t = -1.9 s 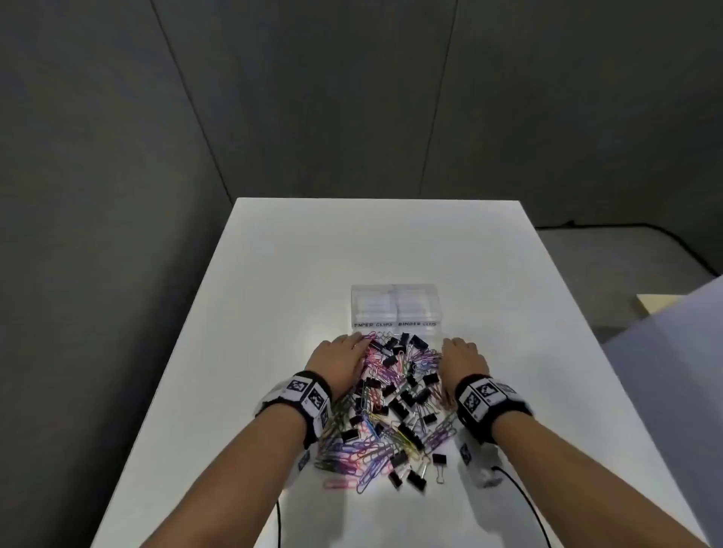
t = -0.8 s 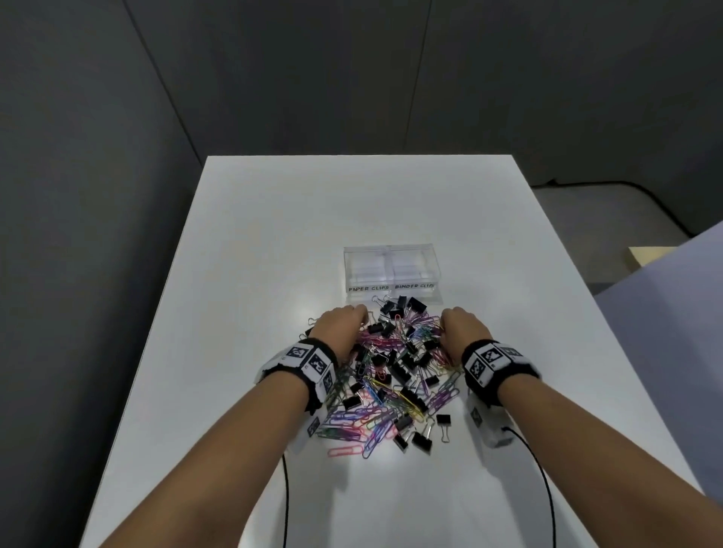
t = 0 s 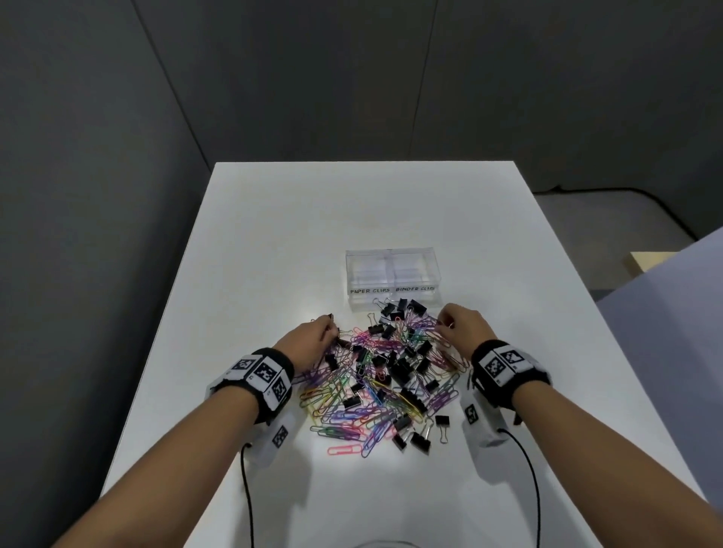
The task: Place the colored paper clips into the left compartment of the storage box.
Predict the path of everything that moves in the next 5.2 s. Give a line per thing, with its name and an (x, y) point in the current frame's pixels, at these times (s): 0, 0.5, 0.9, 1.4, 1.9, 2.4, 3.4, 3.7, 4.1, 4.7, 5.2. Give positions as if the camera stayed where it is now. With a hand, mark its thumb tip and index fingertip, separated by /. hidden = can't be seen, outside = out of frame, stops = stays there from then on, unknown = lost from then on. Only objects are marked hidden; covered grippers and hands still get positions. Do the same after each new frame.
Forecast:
small bunch of pink paper clips: hidden hidden hidden hidden hidden (345, 329) (335, 337) (338, 306) (341, 267) (355, 273) (366, 278)
small bunch of pink and purple paper clips: hidden hidden hidden hidden hidden (447, 321) (424, 289) (416, 279) (370, 275) stops
left hand: (335, 328)/(333, 336) (348, 325)/(345, 326) (357, 335)/(355, 327) (361, 336)/(352, 331) (361, 333)/(362, 327) (341, 325)/(346, 325) (339, 341)/(348, 333) (329, 301)/(337, 304) (329, 258)/(344, 259) (386, 272)/(388, 275) (370, 331)/(356, 320)
right hand: (438, 323)/(441, 324) (448, 314)/(456, 329) (474, 321)/(471, 330) (454, 353)/(464, 363) (430, 343)/(438, 345) (445, 326)/(440, 317) (445, 345)/(449, 351) (409, 278)/(409, 284) (366, 254)/(363, 240) (431, 305)/(429, 308) (415, 323)/(409, 319)

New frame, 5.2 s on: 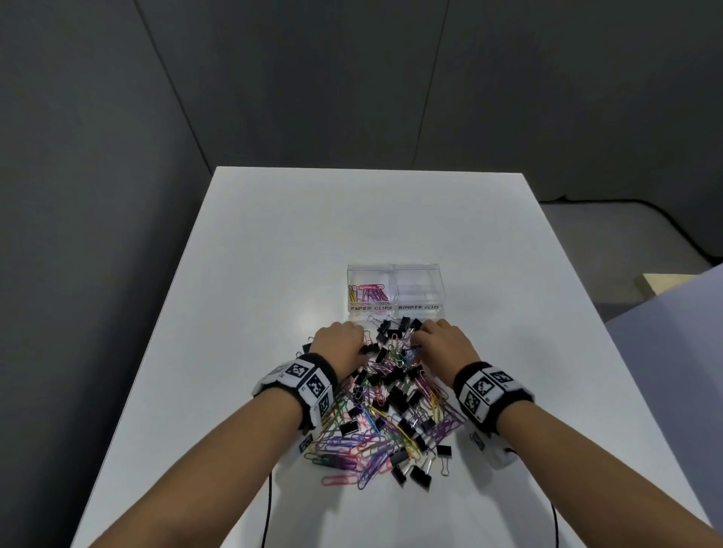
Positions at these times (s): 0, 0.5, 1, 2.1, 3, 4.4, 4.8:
small bunch of purple paper clips: hidden hidden hidden (335, 358) (332, 342) hidden hidden
left hand: (370, 351)/(356, 338) (364, 344)/(363, 340) (345, 332)/(350, 331) (335, 361)/(333, 356) (333, 347)/(334, 332) (343, 351)/(346, 348) (343, 345)/(340, 349)
right hand: (418, 344)/(412, 339) (414, 346)/(414, 346) (411, 352)/(411, 346) (420, 348)/(420, 347) (400, 359)/(405, 351) (437, 366)/(437, 359) (433, 353)/(436, 348)

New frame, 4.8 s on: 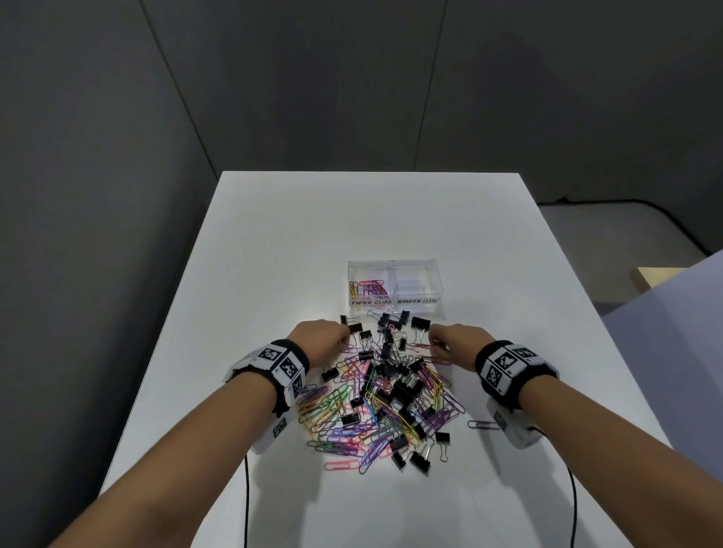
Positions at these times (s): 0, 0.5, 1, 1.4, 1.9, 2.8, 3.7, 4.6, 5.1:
small bunch of purple paper clips: hidden (342, 283) (369, 279) (369, 283) stops
left hand: (345, 338)/(341, 341) (330, 274)/(339, 277) (366, 267)/(370, 270) (395, 304)/(398, 304) (377, 326)/(380, 325) (371, 326)/(375, 326) (352, 366)/(343, 352) (351, 359)/(344, 350) (337, 352)/(337, 351)
right hand: (431, 345)/(434, 341) (388, 270)/(371, 266) (405, 285)/(399, 286) (428, 346)/(426, 346) (430, 349)/(431, 354) (410, 338)/(407, 327) (402, 331)/(404, 337) (410, 367)/(421, 355) (419, 345)/(427, 337)

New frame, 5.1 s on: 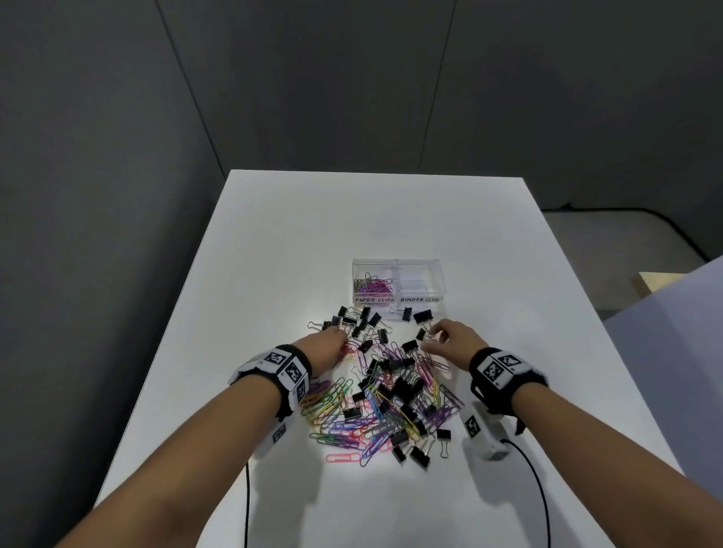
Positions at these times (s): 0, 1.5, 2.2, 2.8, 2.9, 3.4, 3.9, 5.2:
small bunch of mixed-color paper clips: (346, 346) (338, 337) (338, 317) (338, 300) (334, 291) (371, 276) (374, 283) (374, 283)
small bunch of yellow and pink paper clips: hidden hidden (432, 355) (398, 266) (388, 261) (380, 284) hidden hidden
left hand: (340, 348)/(340, 347) (340, 342)/(334, 347) (342, 357)/(336, 361) (338, 298)/(335, 301) (338, 291)/(338, 293) (367, 267)/(379, 262) (377, 323)/(373, 325) (354, 365)/(354, 351)
right hand: (421, 343)/(429, 335) (426, 336)/(440, 361) (424, 363)/(433, 365) (394, 264)/(396, 268) (385, 262)/(387, 266) (402, 273)/(397, 275) (430, 333)/(428, 331) (425, 346)/(424, 346)

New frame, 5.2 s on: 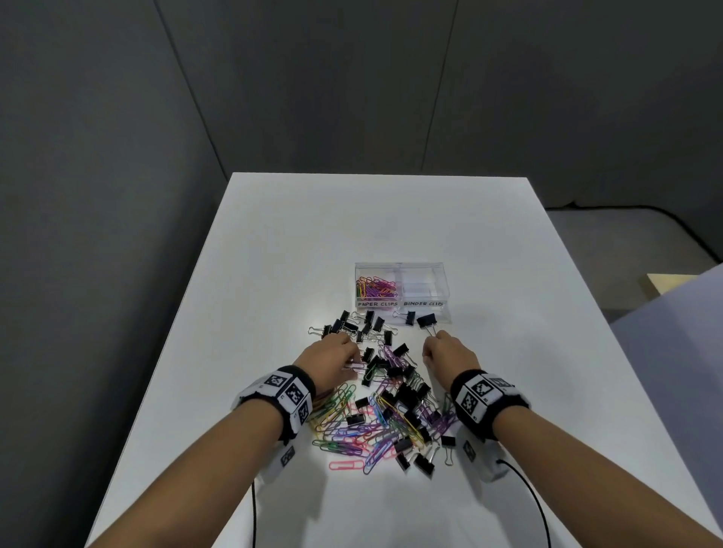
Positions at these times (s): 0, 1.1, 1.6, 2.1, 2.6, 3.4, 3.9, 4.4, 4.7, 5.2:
bunch of purple and green paper clips: hidden hidden (310, 377) (323, 365) (336, 352) (320, 381) (331, 368) (341, 356) (333, 354) (330, 369)
left hand: (357, 370)/(356, 356) (323, 340)/(334, 337) (311, 378)/(315, 366) (354, 358)/(353, 351) (330, 355)/(338, 357) (325, 397)/(316, 382) (343, 373)/(339, 363) (346, 360)/(339, 360) (334, 351)/(333, 355) (335, 375)/(329, 370)
right hand: (428, 351)/(428, 351) (407, 346)/(400, 334) (424, 351)/(420, 342) (392, 349)/(405, 356) (399, 339)/(403, 344) (413, 352)/(397, 341) (402, 349)/(400, 346) (402, 349)/(401, 348) (409, 339)/(414, 340) (388, 351)/(397, 345)

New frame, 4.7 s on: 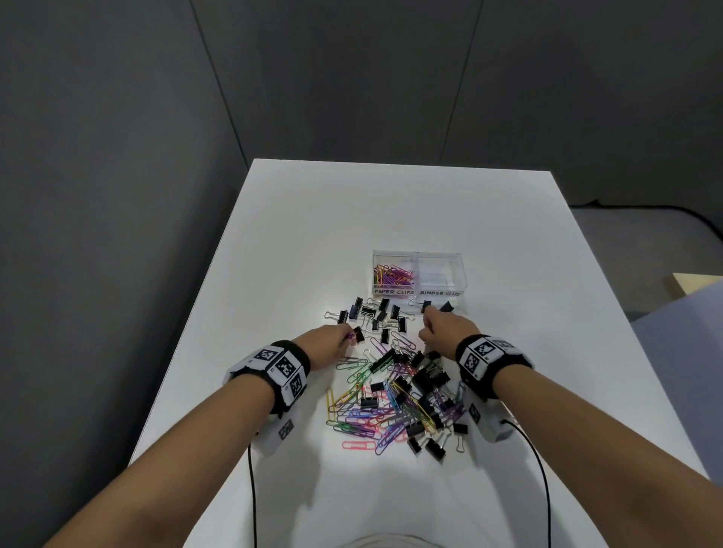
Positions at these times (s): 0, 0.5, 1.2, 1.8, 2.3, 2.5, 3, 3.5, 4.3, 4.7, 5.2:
pile of colored paper clips and black binder clips: (394, 398) (394, 398) (394, 398) (394, 398) (394, 398) (394, 398) (394, 398) (394, 398) (399, 395) (399, 379) (400, 381)
bunch of purple and green paper clips: (349, 338) (345, 352) (366, 308) (359, 271) (407, 277) (396, 276) stops
small bunch of pale and pink paper clips: hidden hidden (410, 254) (387, 268) hidden hidden hidden hidden hidden hidden hidden
left hand: (350, 335)/(348, 339) (350, 358)/(344, 353) (360, 306)/(351, 311) (350, 270)/(359, 270) (403, 273)/(407, 271) (396, 273)/(394, 274) (335, 392)/(332, 365) (352, 360)/(359, 361) (357, 421)/(361, 394) (360, 379)/(357, 369) (354, 360)/(350, 366)
right hand: (424, 327)/(430, 328) (403, 338)/(412, 333) (409, 254)/(413, 263) (389, 267)/(382, 258) (440, 297)/(434, 296) (451, 325)/(448, 322) (502, 416)/(505, 410) (468, 386)/(478, 392) (451, 407)/(449, 394) (441, 372)/(445, 367) (476, 358)/(463, 349)

